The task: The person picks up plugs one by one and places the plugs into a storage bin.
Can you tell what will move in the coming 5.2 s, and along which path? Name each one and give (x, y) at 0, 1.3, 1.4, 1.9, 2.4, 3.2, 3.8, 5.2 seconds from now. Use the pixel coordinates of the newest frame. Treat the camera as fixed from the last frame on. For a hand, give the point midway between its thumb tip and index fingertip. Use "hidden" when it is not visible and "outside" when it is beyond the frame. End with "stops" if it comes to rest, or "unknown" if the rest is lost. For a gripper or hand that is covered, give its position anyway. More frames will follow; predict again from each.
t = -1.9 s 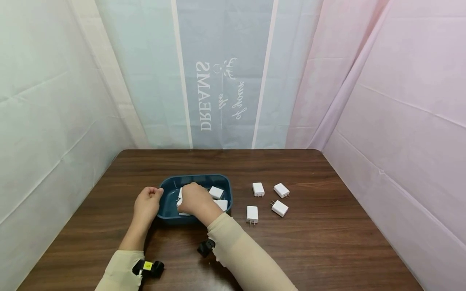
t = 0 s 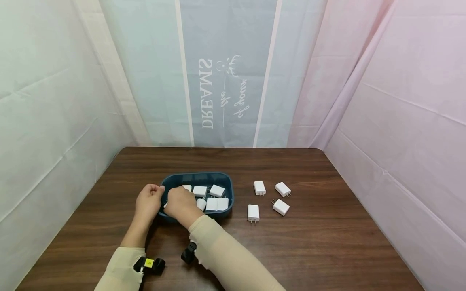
right hand: (170, 212) (171, 199) (172, 198) (176, 195) (186, 192) (210, 181) (234, 173) (259, 185)

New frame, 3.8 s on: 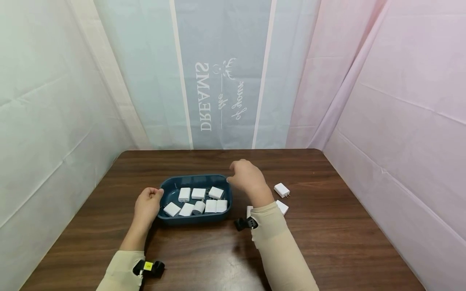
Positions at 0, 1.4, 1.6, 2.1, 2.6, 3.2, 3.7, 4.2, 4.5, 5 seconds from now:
white charger plug: (257, 190) (257, 190) (257, 190) (256, 194) (256, 194) (256, 188) (253, 182) (250, 182) (245, 183) (237, 184)
right hand: (232, 174) (257, 186) (258, 187) (259, 187) (259, 187) (258, 186) (257, 183) (255, 183) (250, 186) (246, 188)

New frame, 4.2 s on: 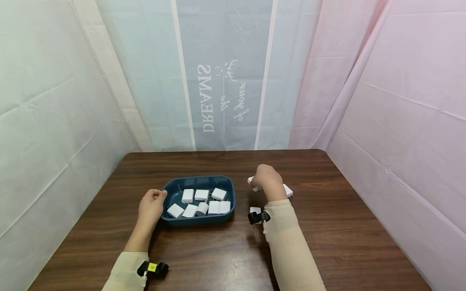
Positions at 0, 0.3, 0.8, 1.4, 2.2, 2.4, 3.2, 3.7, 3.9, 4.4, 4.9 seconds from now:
white charger plug: (252, 183) (247, 184) (239, 185) (228, 188) (216, 194) (214, 197) hidden hidden hidden hidden (217, 207)
right hand: (258, 184) (253, 187) (248, 189) (238, 192) (223, 200) (222, 202) (219, 210) (219, 210) (219, 210) (217, 208) (219, 202)

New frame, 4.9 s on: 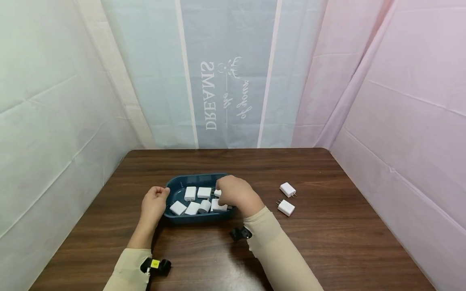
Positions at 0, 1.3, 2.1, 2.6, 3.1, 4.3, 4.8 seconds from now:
white charger plug: (260, 209) (260, 209) (255, 213) (255, 213) (256, 212) (243, 197) (232, 191)
right hand: (222, 199) (256, 210) (261, 216) (262, 217) (263, 216) (248, 200) (237, 195)

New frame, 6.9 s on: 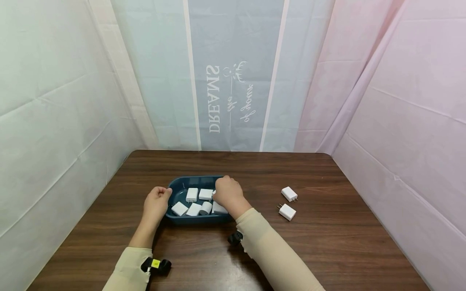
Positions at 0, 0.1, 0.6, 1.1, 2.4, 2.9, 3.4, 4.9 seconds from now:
right hand: (219, 196) (219, 196) (219, 196) (223, 190) (250, 196) (277, 207) (289, 214) (292, 210)

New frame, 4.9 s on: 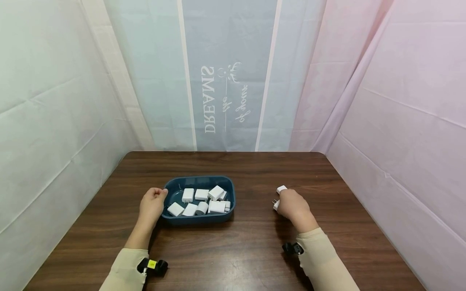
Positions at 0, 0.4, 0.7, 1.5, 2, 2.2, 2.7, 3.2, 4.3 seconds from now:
white charger plug: (277, 205) (268, 197) (262, 194) (240, 187) (224, 186) (217, 187) (204, 191) (194, 193) (193, 199)
right hand: (287, 208) (277, 203) (272, 198) (248, 190) (230, 190) (224, 191) (209, 193) (198, 194) (196, 194)

